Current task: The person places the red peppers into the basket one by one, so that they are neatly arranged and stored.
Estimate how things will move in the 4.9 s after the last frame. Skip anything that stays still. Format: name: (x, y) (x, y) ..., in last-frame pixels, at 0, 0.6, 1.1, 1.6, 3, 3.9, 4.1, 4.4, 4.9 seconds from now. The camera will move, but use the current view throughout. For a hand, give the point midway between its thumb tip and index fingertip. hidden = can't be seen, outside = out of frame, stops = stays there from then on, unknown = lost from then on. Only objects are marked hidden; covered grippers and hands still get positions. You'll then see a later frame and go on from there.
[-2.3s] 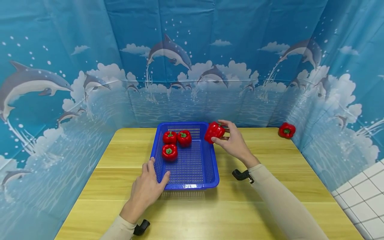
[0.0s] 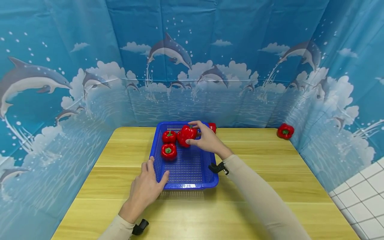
red bell pepper: (187, 136) (185, 138) (185, 143) (184, 148) stops
right hand: (193, 132) (189, 136) (190, 144) (189, 148) (196, 136) (219, 125) (217, 128) (216, 129) (220, 131)

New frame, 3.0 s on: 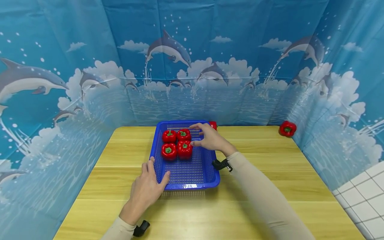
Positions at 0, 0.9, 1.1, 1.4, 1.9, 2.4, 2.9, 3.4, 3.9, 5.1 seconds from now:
red bell pepper: (212, 127) (212, 127) (212, 127) (212, 127) (216, 130) (218, 131) stops
right hand: (197, 135) (219, 124) (218, 127) (217, 128) (221, 130) (223, 130) (225, 130) stops

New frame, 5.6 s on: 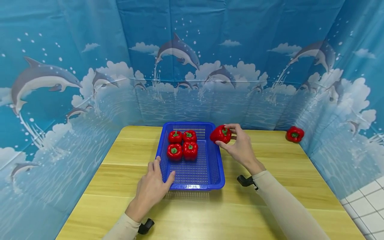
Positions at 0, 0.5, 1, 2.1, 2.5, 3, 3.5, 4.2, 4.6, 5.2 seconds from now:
red bell pepper: (221, 135) (216, 138) (211, 139) (196, 147) (191, 153) (186, 158) (180, 162) (175, 169) stops
right hand: (227, 135) (222, 137) (217, 138) (201, 145) (194, 152) (189, 157) (184, 163) (183, 166) (182, 164) (186, 160)

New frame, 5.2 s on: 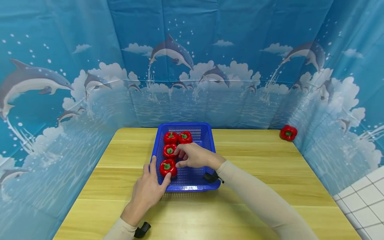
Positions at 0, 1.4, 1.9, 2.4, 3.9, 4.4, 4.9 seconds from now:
red bell pepper: (288, 133) (288, 133) (288, 133) (288, 133) (280, 135) (278, 137) (276, 139)
right hand: (182, 161) (216, 140) (242, 133) (268, 129) (286, 134) (282, 136) (280, 138)

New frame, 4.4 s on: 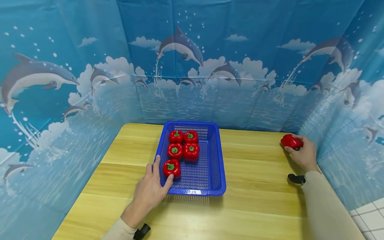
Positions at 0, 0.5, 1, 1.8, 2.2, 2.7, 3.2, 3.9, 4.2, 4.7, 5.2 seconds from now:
red bell pepper: (292, 142) (289, 144) (286, 143) (279, 143) (275, 144) (270, 144) (264, 145) (253, 148) (249, 150) (241, 151) (234, 151)
right hand: (296, 141) (293, 143) (289, 142) (285, 141) (282, 141) (277, 141) (270, 141) (259, 145) (255, 147) (246, 148) (239, 148)

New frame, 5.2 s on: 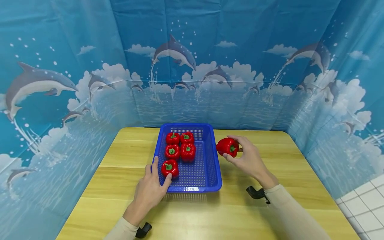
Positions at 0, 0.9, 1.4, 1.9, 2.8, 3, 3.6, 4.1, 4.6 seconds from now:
red bell pepper: (227, 147) (211, 151) (203, 155) (199, 157) (193, 161) (191, 163) (190, 165) (189, 171) (188, 171)
right hand: (232, 145) (214, 149) (205, 154) (202, 156) (195, 161) (193, 163) (192, 166) (194, 167) (195, 168)

